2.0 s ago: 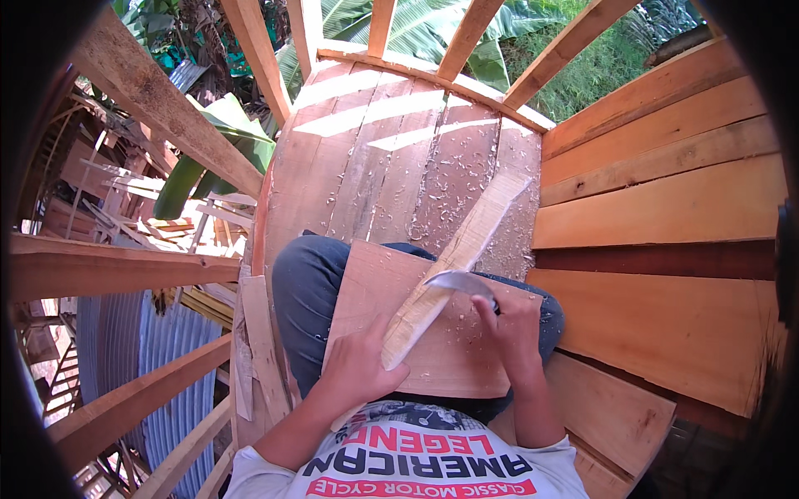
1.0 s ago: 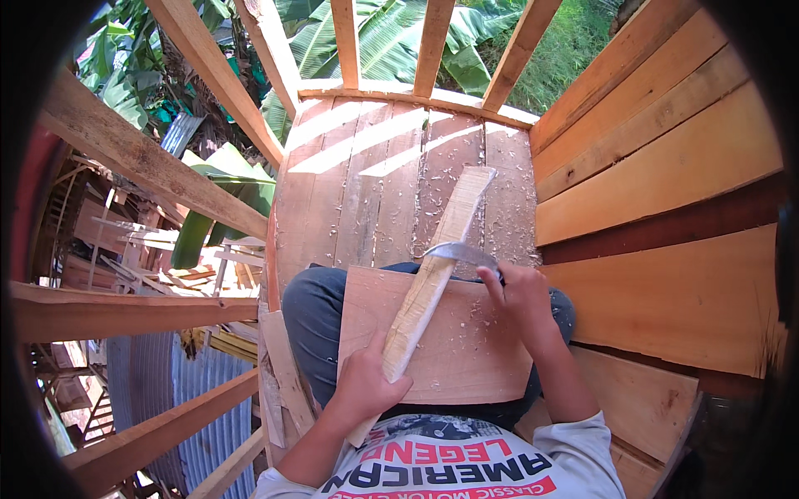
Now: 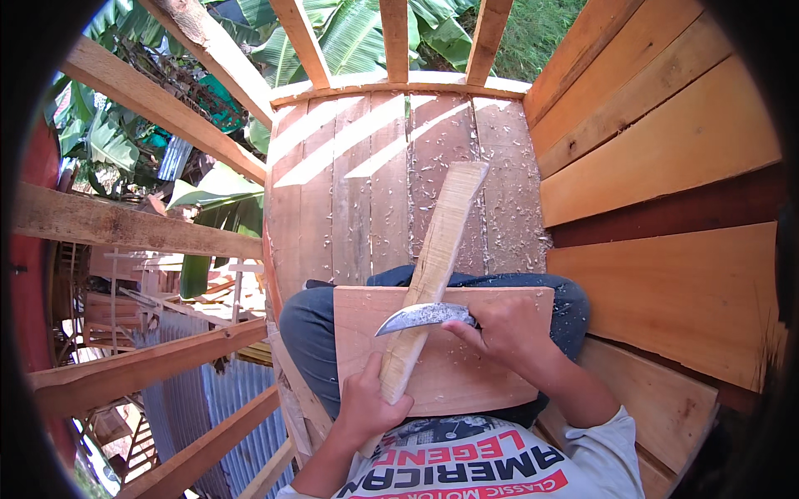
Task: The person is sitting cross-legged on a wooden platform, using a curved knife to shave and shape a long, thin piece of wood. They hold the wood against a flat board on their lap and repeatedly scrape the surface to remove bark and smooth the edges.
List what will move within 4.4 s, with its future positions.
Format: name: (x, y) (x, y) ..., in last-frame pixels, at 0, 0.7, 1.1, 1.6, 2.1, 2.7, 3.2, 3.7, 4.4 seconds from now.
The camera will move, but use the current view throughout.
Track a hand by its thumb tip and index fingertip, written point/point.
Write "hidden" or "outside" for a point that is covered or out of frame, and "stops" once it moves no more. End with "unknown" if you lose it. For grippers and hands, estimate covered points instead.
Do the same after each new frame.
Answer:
long thin wooden slat: (431, 277) (419, 275) (421, 274) (433, 283) (447, 285) (441, 290) (458, 294) (445, 279) (382, 263)
curved knife: (436, 313) (456, 265) (471, 269) (475, 284) (463, 333) (475, 304) (489, 282) (489, 292) (534, 349)
left hand: (407, 393)/(389, 361) (403, 385)/(384, 351) (404, 380)/(382, 348) (409, 400)/(389, 377) (421, 410)/(404, 385) (407, 402)/(388, 382) (417, 395)/(398, 364) (414, 387)/(397, 352) (473, 349)/(438, 322)
right hand: (453, 311)/(488, 313) (466, 286)/(490, 299) (481, 289)/(499, 297) (485, 306)/(490, 305) (479, 353)/(476, 341) (484, 323)/(491, 319) (495, 294)/(522, 303) (492, 307)/(499, 305) (514, 357)/(510, 369)

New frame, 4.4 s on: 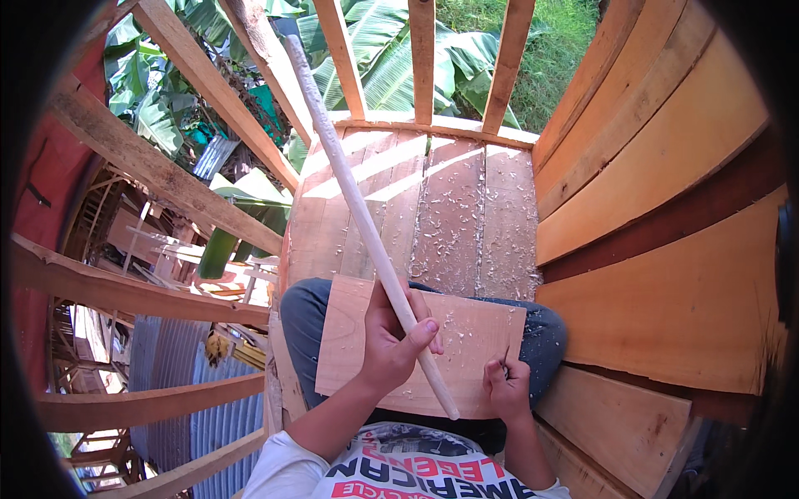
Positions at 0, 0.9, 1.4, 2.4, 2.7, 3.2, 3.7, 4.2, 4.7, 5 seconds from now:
long thin wooden slat: (372, 237) (393, 302) (412, 318) (415, 333) (423, 340) (415, 341) (425, 360) (426, 355) (426, 348) (423, 345)
curved knife: (506, 358) (564, 320) (557, 317) (512, 338) (425, 367) (431, 352) (507, 298) (486, 321) (422, 367) (415, 362)
left hand: (435, 321)/(409, 294) (443, 370)/(443, 346) (344, 317)/(357, 277) (344, 400)/(330, 373) (366, 427)/(350, 405) (362, 432)/(356, 417) (361, 442)/(353, 435) (364, 439)/(357, 432) (365, 432)/(362, 420) (364, 432)/(362, 422)
right hand: (484, 361)/(481, 376) (538, 355)/(530, 354) (541, 351)/(538, 349) (511, 349)/(511, 375) (435, 379)/(456, 388) (438, 364)/(469, 371) (509, 313)/(528, 331) (488, 333)/(516, 350) (437, 367)/(470, 375) (434, 356)/(466, 366)

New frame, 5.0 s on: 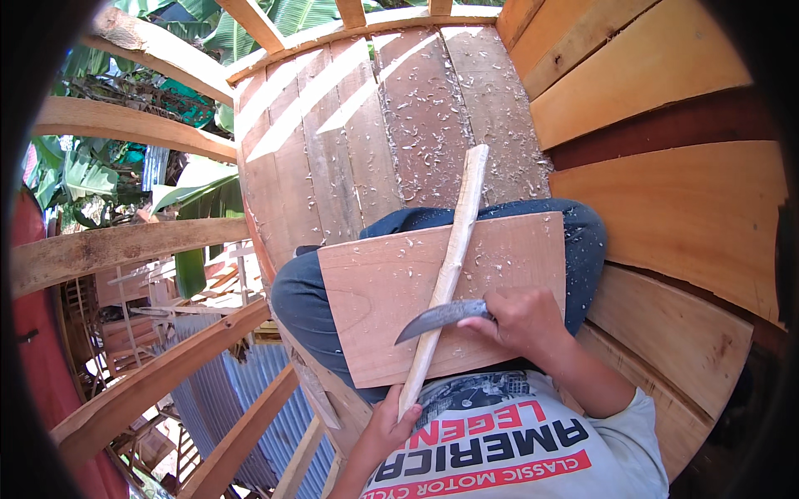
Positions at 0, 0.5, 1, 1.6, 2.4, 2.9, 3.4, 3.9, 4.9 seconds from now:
long thin wooden slat: (447, 281) (448, 278) (444, 278) (427, 270) (426, 271) (426, 271) (429, 267) (418, 268) (430, 275)
curved knife: (449, 313) (448, 299) (483, 233) (462, 250) (433, 311) (477, 221) (430, 302) (468, 201) (457, 231)
left hand: (420, 404)/(412, 389) (420, 403)/(410, 388) (416, 401)/(409, 387) (406, 397)/(406, 399) (406, 395)/(405, 398) (408, 395)/(405, 399) (406, 393)/(409, 401) (386, 388)/(408, 399) (392, 386)/(411, 399)
right hand: (472, 302)/(508, 298) (466, 307)/(499, 297) (492, 259)/(521, 266) (467, 284)/(497, 282) (456, 308)/(486, 301) (480, 253)/(502, 257) (453, 304)/(483, 295) (477, 234)/(500, 248) (475, 259)/(499, 265)

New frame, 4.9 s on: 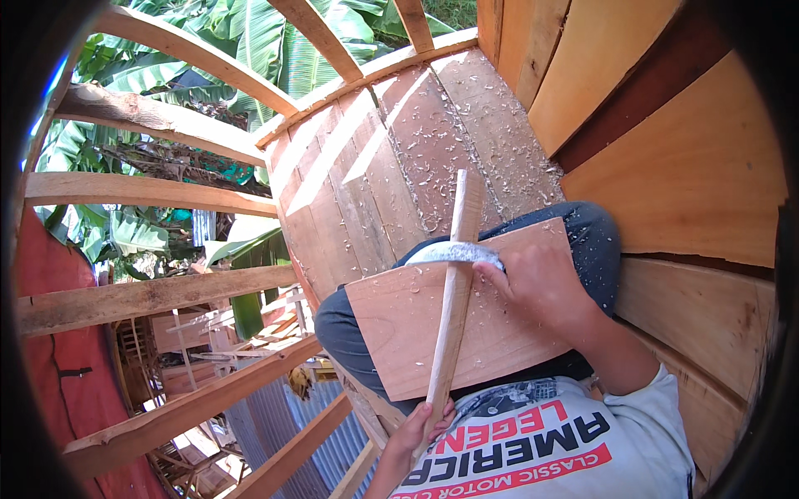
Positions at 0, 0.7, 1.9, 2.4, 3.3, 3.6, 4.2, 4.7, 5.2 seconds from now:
long thin wooden slat: (456, 297) (463, 297) (478, 291) (483, 305) (494, 308) (504, 305) (496, 293) (495, 301) (501, 300)
curved knife: (462, 252) (465, 282) (516, 219) (503, 256) (547, 206) (488, 319) (547, 250) (503, 295) (486, 318)
left hand: (426, 401)/(448, 413) (435, 402)/(450, 413) (444, 403)/(450, 415) (438, 398)/(460, 412) (442, 385)/(464, 409) (452, 390)/(468, 409) stops
right hand: (479, 274)/(509, 277) (483, 296)/(512, 291) (522, 249)/(541, 251) (526, 293)/(534, 284) (561, 244)/(581, 256) (509, 328)/(531, 323) (554, 273)/(576, 277) (515, 313)/(546, 310) (513, 307)/(543, 309)

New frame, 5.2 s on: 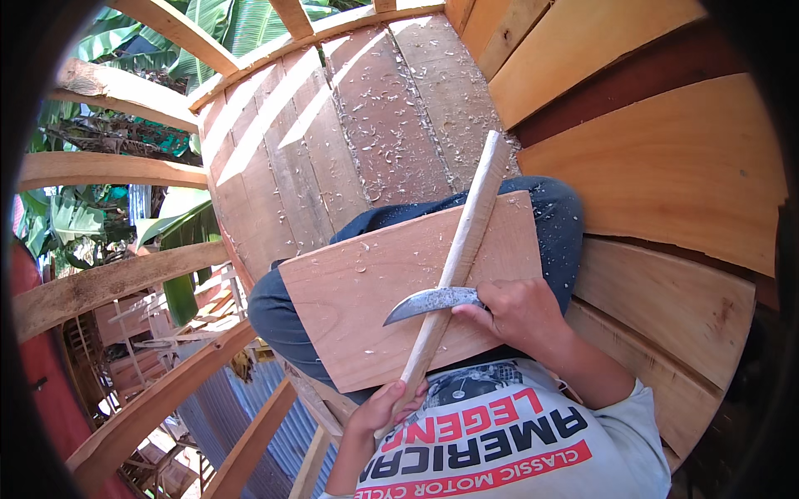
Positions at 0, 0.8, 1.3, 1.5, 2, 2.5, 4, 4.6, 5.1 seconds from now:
long thin wooden slat: (452, 277) (465, 263) (459, 270) (459, 272) (459, 270) (461, 270) (463, 268) (430, 263) (425, 237)
curved knife: (439, 298) (455, 278) (480, 225) (488, 228) (456, 273) (445, 290) (506, 207) (446, 300) (462, 260)
left hand: (398, 379)/(419, 396) (406, 376)/(428, 390) (409, 371)/(427, 388) (408, 372)/(427, 388) (405, 375)/(425, 388) (404, 377)/(424, 390) (404, 376)/(422, 390) (404, 407)/(395, 398) (406, 396)/(386, 386)
right hand: (470, 287)/(501, 288) (473, 300)/(500, 294) (487, 257)/(516, 258) (489, 260)/(515, 262) (471, 290)/(500, 285) (473, 287)/(501, 285) (520, 233)/(533, 247) (473, 307)/(482, 301) (504, 251)/(512, 252)

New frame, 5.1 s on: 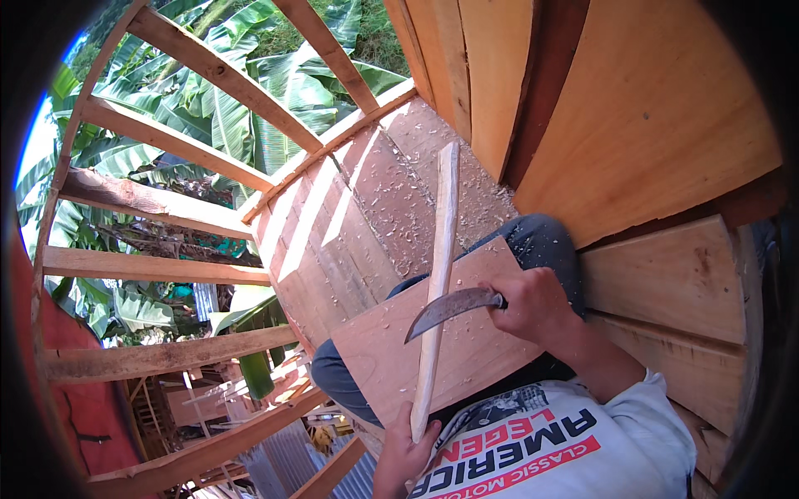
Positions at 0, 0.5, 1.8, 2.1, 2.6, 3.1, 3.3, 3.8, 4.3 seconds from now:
long thin wooden slat: (437, 293) (430, 261) (448, 257) (438, 265) (456, 263) (416, 260) (429, 258) (456, 281) (432, 267)
curved knife: (458, 303) (446, 317) (479, 245) (466, 265) (493, 225) (440, 314) (461, 260) (471, 250) (460, 295)
left hand: (439, 423)/(423, 417) (433, 388)/(407, 383) (453, 403)/(426, 391) (443, 411)/(414, 400) (460, 413)/(432, 402) (423, 397)/(391, 389) (430, 398)/(399, 389) (440, 409)/(413, 399) (434, 402)/(405, 395)
right hand: (490, 289)/(499, 288) (471, 307)/(485, 308) (509, 226)/(514, 227) (493, 259)/(501, 263) (506, 226)/(512, 227) (466, 297)/(472, 295) (484, 258)/(490, 254) (482, 264)/(506, 262) (470, 305)/(497, 284)

